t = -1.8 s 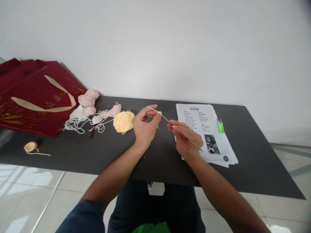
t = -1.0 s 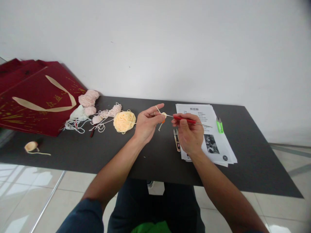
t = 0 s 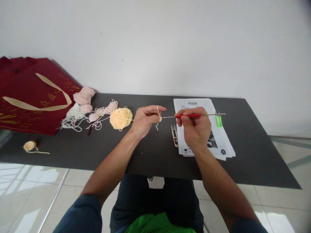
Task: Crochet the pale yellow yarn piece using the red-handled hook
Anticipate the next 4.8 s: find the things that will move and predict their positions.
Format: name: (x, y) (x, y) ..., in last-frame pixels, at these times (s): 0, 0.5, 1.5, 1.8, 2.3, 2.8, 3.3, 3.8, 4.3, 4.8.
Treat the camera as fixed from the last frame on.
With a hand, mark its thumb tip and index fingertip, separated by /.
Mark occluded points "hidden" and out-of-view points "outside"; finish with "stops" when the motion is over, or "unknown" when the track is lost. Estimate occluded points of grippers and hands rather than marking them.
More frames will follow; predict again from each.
red-handled crochet hook: (189, 116) (182, 111) (179, 112) (180, 114) (172, 124) (183, 113) (188, 113) (187, 114) (187, 115) (177, 113)
pale yellow crochet piece: (160, 119) (161, 114) (161, 113) (161, 113) (160, 110) (162, 112) (161, 113) (158, 117) (156, 121) (162, 114)
left hand: (163, 119)/(165, 110) (165, 115)/(162, 112) (166, 114)/(163, 108) (165, 113)/(160, 101) (160, 107)/(156, 99) (164, 113)/(161, 102) (164, 114)/(161, 101) (161, 118)/(163, 109) (156, 120)/(164, 115) (167, 116)/(167, 112)
right hand: (181, 114)/(186, 114) (180, 107)/(180, 111) (177, 108)/(178, 111) (177, 110)/(177, 109) (165, 124)/(165, 118) (179, 112)/(180, 111) (184, 112)/(185, 112) (183, 113)/(184, 113) (182, 114)/(184, 114) (176, 111)/(175, 111)

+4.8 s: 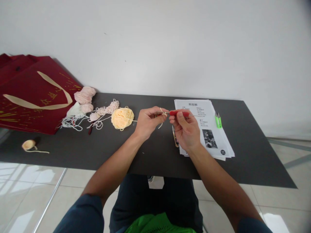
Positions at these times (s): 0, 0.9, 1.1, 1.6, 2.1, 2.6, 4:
red-handled crochet hook: (179, 113) (179, 113) (179, 113) (187, 114) (189, 116) (183, 123) (185, 118)
left hand: (170, 116)/(169, 112) (168, 115)/(165, 104) (167, 115)/(164, 102) (165, 115)/(164, 101) (163, 115)/(162, 103) (161, 112)/(159, 104) (165, 114)/(162, 103)
right hand: (178, 111)/(177, 112) (178, 111)/(177, 111) (177, 111)/(176, 112) (184, 112)/(185, 113) (184, 115)/(185, 114) (177, 122)/(177, 121) (180, 117)/(180, 116)

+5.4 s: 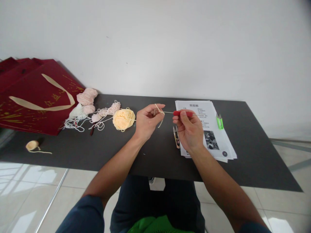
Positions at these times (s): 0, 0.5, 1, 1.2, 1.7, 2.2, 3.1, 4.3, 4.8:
red-handled crochet hook: (183, 114) (185, 117) (179, 125) (182, 116) (174, 128) (184, 115) (189, 118) (182, 114) (180, 115)
left hand: (165, 114)/(164, 106) (165, 112)/(161, 102) (162, 111)/(160, 100) (165, 115)/(163, 102) (162, 110)/(159, 99) (167, 117)/(165, 103) (164, 117)/(165, 106) (168, 118)/(170, 114) (167, 117)/(168, 106)
right hand: (183, 110)/(181, 112) (182, 115)/(181, 113) (171, 125)/(172, 120) (179, 115)/(178, 113) (166, 129)/(167, 123) (184, 114)/(182, 114) (187, 118)/(186, 116) (183, 111)/(180, 113) (181, 111)/(177, 112)

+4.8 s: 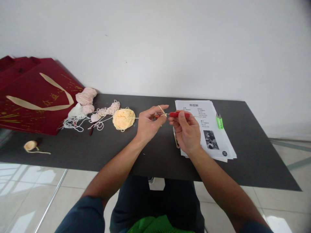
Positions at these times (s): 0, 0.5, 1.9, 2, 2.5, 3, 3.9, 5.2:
red-handled crochet hook: (180, 115) (185, 115) (180, 129) (179, 130) (174, 132) (179, 121) (183, 117) (190, 115)
pale yellow crochet piece: (164, 115) (162, 115) (159, 112) (159, 112) (158, 111) (158, 111) (161, 114) (163, 119)
left hand: (167, 117)/(168, 106) (165, 116)/(165, 105) (161, 112)/(156, 105) (160, 111)/(156, 105) (159, 110)/(156, 105) (159, 110)/(156, 104) (165, 115)/(164, 102) (166, 119)/(167, 113)
right hand: (181, 111)/(177, 112) (185, 111)/(183, 113) (171, 129)/(172, 125) (171, 129)/(172, 125) (169, 130)/(165, 127) (174, 120)/(173, 116) (180, 117)/(179, 116) (187, 113)/(187, 114)

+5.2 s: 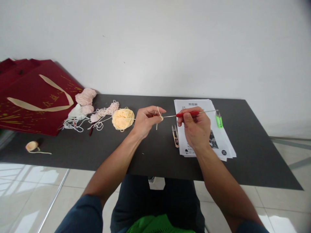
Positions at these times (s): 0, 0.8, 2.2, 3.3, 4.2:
red-handled crochet hook: (188, 114) (189, 114) (182, 122) (180, 117) (177, 123)
pale yellow crochet piece: (161, 118) (162, 116) (158, 111) (159, 111) (158, 115)
left hand: (164, 119)/(165, 112) (165, 115)/(164, 108) (160, 111)/(157, 101) (161, 112)/(159, 98) (157, 117)/(161, 107)
right hand: (184, 112)/(184, 113) (186, 112)/(187, 114) (176, 122)/(177, 118) (177, 118)/(177, 114) (169, 124)/(169, 120)

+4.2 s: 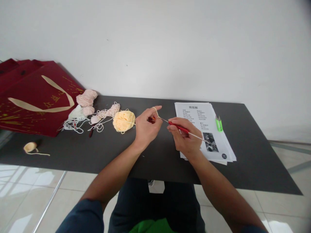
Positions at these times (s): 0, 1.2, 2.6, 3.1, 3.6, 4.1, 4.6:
red-handled crochet hook: (179, 127) (188, 118) (182, 117) (182, 118) (179, 126) (181, 121) (186, 118)
left hand: (159, 120)/(163, 110) (164, 122)/(167, 114) (166, 118)/(164, 107) (167, 115)/(164, 109) (167, 115)/(163, 106) (166, 113)/(163, 106) (168, 119)/(167, 109)
right hand: (171, 128)/(171, 124) (179, 118)/(179, 118) (180, 114)/(175, 114) (179, 114)/(177, 114) (171, 123)/(171, 118) (176, 119)/(174, 116) (179, 118)/(180, 118)

